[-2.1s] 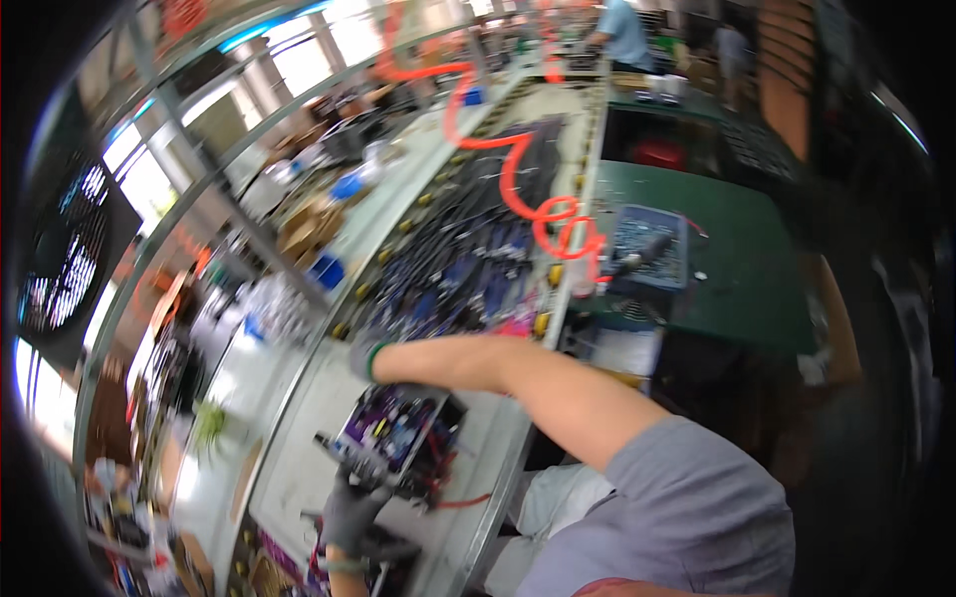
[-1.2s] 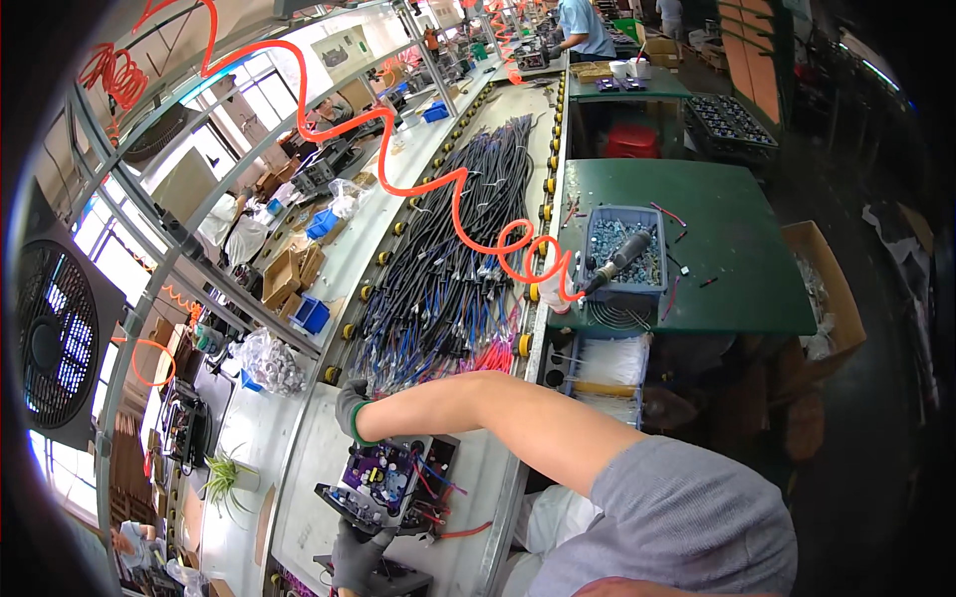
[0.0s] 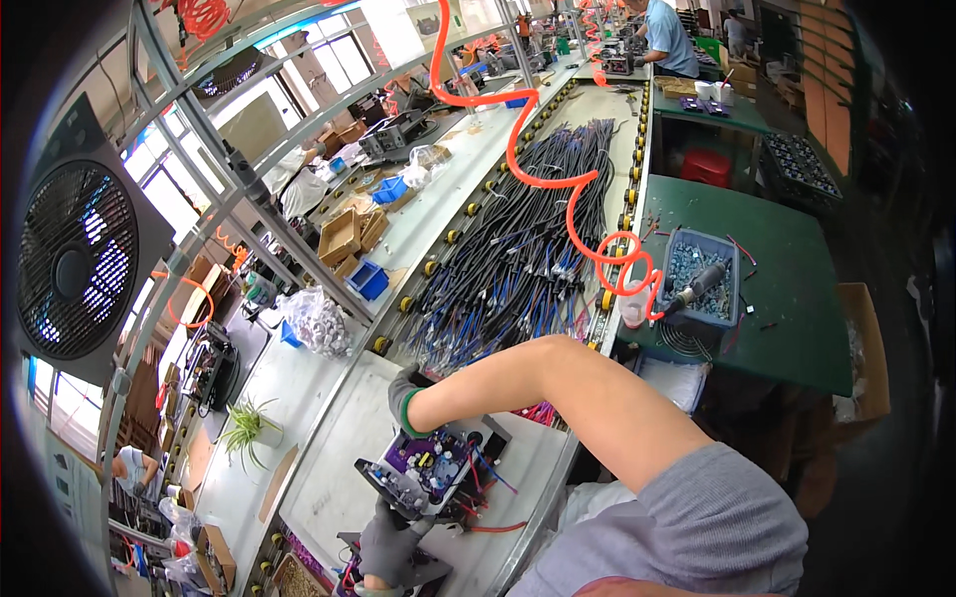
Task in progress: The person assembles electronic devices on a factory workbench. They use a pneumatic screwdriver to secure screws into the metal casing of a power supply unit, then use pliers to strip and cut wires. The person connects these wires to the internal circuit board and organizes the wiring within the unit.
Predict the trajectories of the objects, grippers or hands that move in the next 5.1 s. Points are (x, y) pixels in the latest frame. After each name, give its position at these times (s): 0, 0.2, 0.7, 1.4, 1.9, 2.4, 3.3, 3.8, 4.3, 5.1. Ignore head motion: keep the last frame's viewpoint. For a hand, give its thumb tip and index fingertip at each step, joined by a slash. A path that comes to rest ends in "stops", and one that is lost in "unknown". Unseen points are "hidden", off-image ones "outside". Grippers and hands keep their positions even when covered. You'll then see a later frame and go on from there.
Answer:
left hand: (434, 523)/(397, 497) (430, 523)/(394, 498) (432, 518)/(394, 493) (442, 518)/(392, 489) (443, 518)/(395, 491) (443, 519)/(394, 490) (442, 519)/(397, 495) (420, 504)/(371, 480) (431, 442)/(426, 440) (502, 470)/(475, 459)
right hand: (421, 410)/(417, 402) (424, 406)/(417, 397) (412, 412)/(405, 401) (423, 402)/(417, 407) (411, 410)/(404, 409) (431, 393)/(429, 394) (450, 407)/(440, 405) (511, 463)/(502, 468) (442, 431)/(441, 425) (460, 418)/(453, 425)

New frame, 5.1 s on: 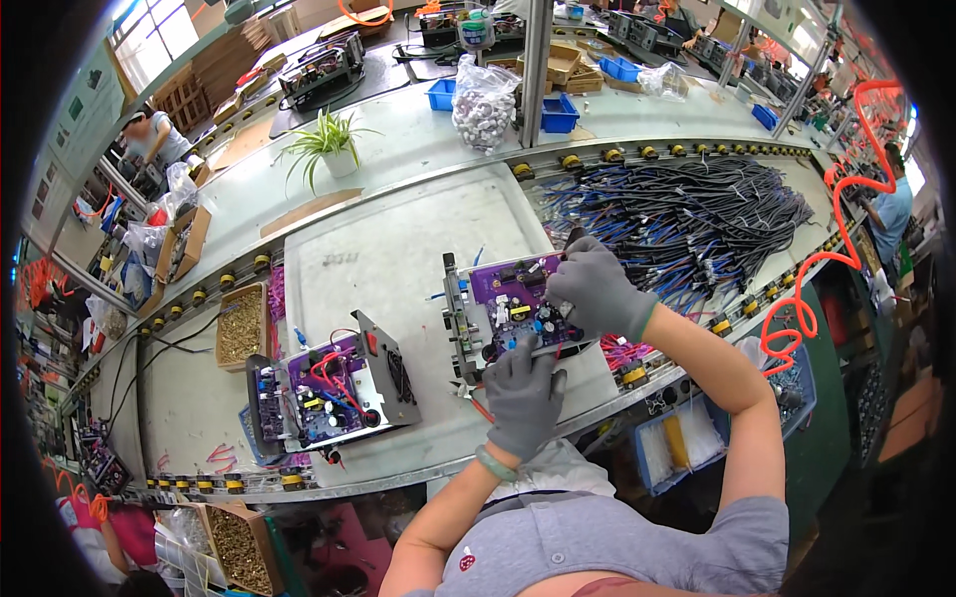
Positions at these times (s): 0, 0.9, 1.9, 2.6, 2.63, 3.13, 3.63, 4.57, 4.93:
left hand: (557, 377)/(551, 349) (550, 385)/(541, 380) (547, 335)/(569, 361) (569, 393)/(567, 373) (569, 393)/(567, 373) (566, 393)/(565, 372) (568, 393)/(567, 375) (494, 367)/(514, 358) (524, 362)/(546, 353)
right hand: (570, 302)/(560, 301) (557, 306)/(541, 292) (574, 339)/(574, 335) (579, 297)/(573, 294) (578, 297)/(573, 293) (576, 299)/(573, 297) (575, 299)/(574, 297) (521, 390)/(530, 389) (521, 353)/(532, 332)

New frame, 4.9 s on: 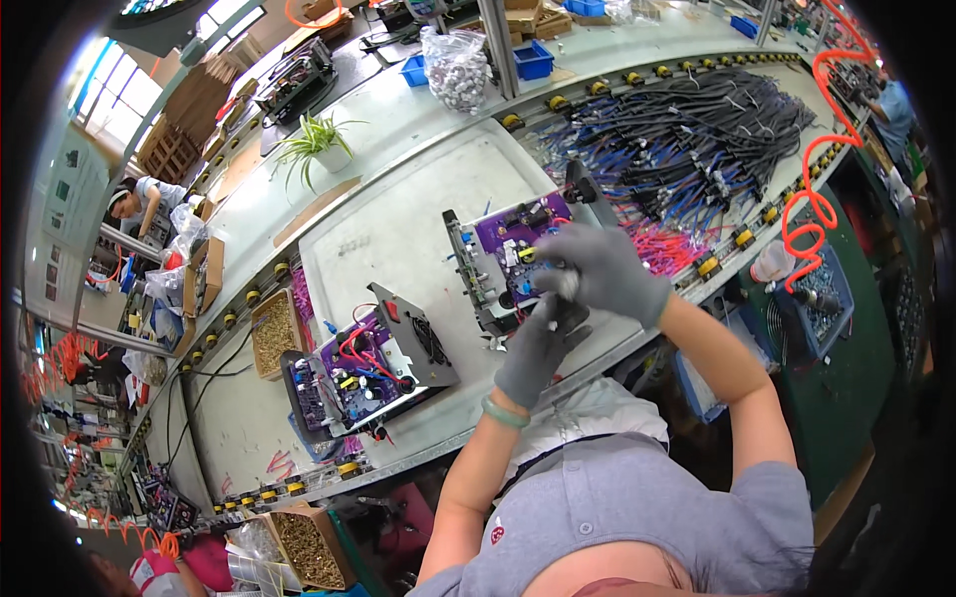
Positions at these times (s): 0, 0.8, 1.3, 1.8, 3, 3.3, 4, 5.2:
left hand: (545, 302)/(567, 289) (494, 311)/(481, 315) (481, 225)/(472, 228) (476, 228)/(466, 233) (471, 223)/(462, 236) (431, 224)/(448, 230) (474, 254)/(480, 236) (457, 255)/(463, 253)
right hand: (536, 291)/(543, 269) (499, 273)/(493, 256) (506, 296)/(511, 287) (511, 298)/(510, 291) (490, 266)/(485, 248) (481, 249)/(475, 247) (489, 261)/(487, 257) (488, 255)/(484, 249)

